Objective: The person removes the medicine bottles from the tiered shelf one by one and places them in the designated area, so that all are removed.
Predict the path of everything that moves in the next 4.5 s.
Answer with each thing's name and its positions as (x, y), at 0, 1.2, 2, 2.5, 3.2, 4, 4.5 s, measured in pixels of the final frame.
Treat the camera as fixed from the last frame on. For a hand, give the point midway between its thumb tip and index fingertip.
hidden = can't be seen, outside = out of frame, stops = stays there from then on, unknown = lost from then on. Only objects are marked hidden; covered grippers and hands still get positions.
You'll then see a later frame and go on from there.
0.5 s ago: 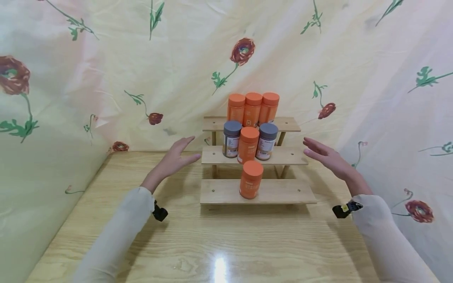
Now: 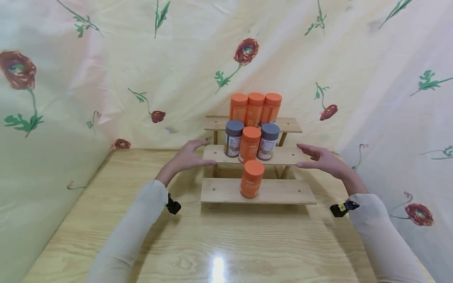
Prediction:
wooden three-tier shelf: (256, 159) (206, 160) (179, 161) stops
orange medicine bottle: (271, 109) (223, 109) (196, 110) (192, 110) stops
orange medicine bottle: (255, 109) (207, 109) (178, 109) stops
left hand: (220, 151) (173, 153) (147, 153) stops
right hand: (306, 155) (258, 155) (231, 155) (227, 155) (227, 155) (229, 156) (229, 138)

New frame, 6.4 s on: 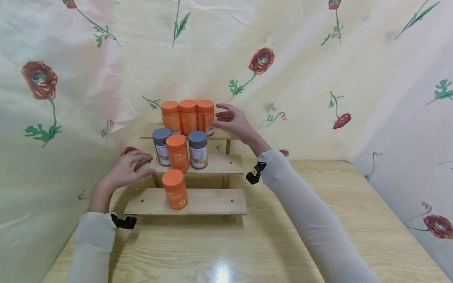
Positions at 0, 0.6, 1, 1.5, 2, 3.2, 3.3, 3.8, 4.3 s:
orange medicine bottle: (206, 117) (206, 117) (206, 117) (207, 118) (211, 121) (246, 129) (250, 131) (258, 139) (257, 148)
right hand: (221, 113) (215, 115) (213, 117) (215, 118) (219, 121) (254, 131) (257, 132) (266, 140) (265, 149)

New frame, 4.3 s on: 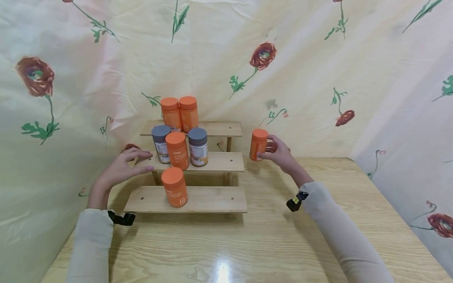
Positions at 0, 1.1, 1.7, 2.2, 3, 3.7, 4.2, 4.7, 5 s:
orange medicine bottle: (258, 145) (252, 151) stops
right hand: (266, 146) (261, 152) (259, 154) (261, 153) (264, 154) (270, 145) (272, 134) (260, 124) (247, 117)

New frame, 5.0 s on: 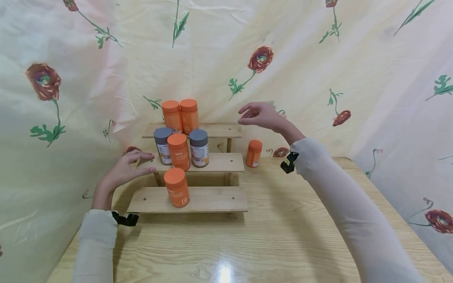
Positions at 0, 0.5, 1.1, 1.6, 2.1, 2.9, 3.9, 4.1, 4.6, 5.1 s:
orange medicine bottle: (190, 116) (190, 116) (190, 116) (190, 116) (190, 117) (190, 116) (197, 117) (199, 117) (206, 119) (213, 122)
right hand: (246, 118) (227, 107) (212, 109) (207, 111) (200, 111) (197, 111) (204, 113) (206, 113) (214, 115) (220, 117)

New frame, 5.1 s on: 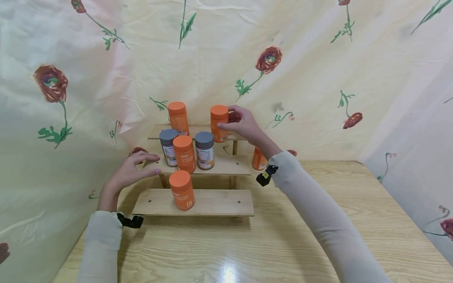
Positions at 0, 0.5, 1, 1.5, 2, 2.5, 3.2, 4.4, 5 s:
orange medicine bottle: (219, 123) (225, 126) (231, 128) (243, 134) (259, 139) (272, 144) (281, 149) (280, 154) (277, 158)
right hand: (226, 119) (232, 120) (238, 122) (251, 129) (267, 134) (281, 139) (290, 144) (290, 149) (287, 152)

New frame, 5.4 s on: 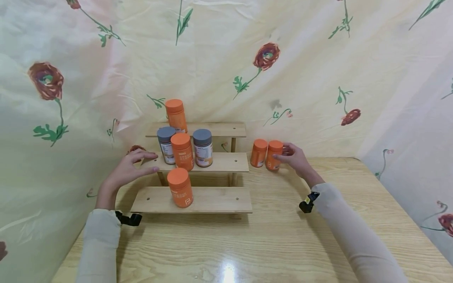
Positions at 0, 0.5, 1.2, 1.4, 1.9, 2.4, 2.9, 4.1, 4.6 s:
right hand: (284, 151) (283, 152) (283, 151) (282, 151) (282, 151) (282, 151) (282, 149) (283, 131) (268, 123)

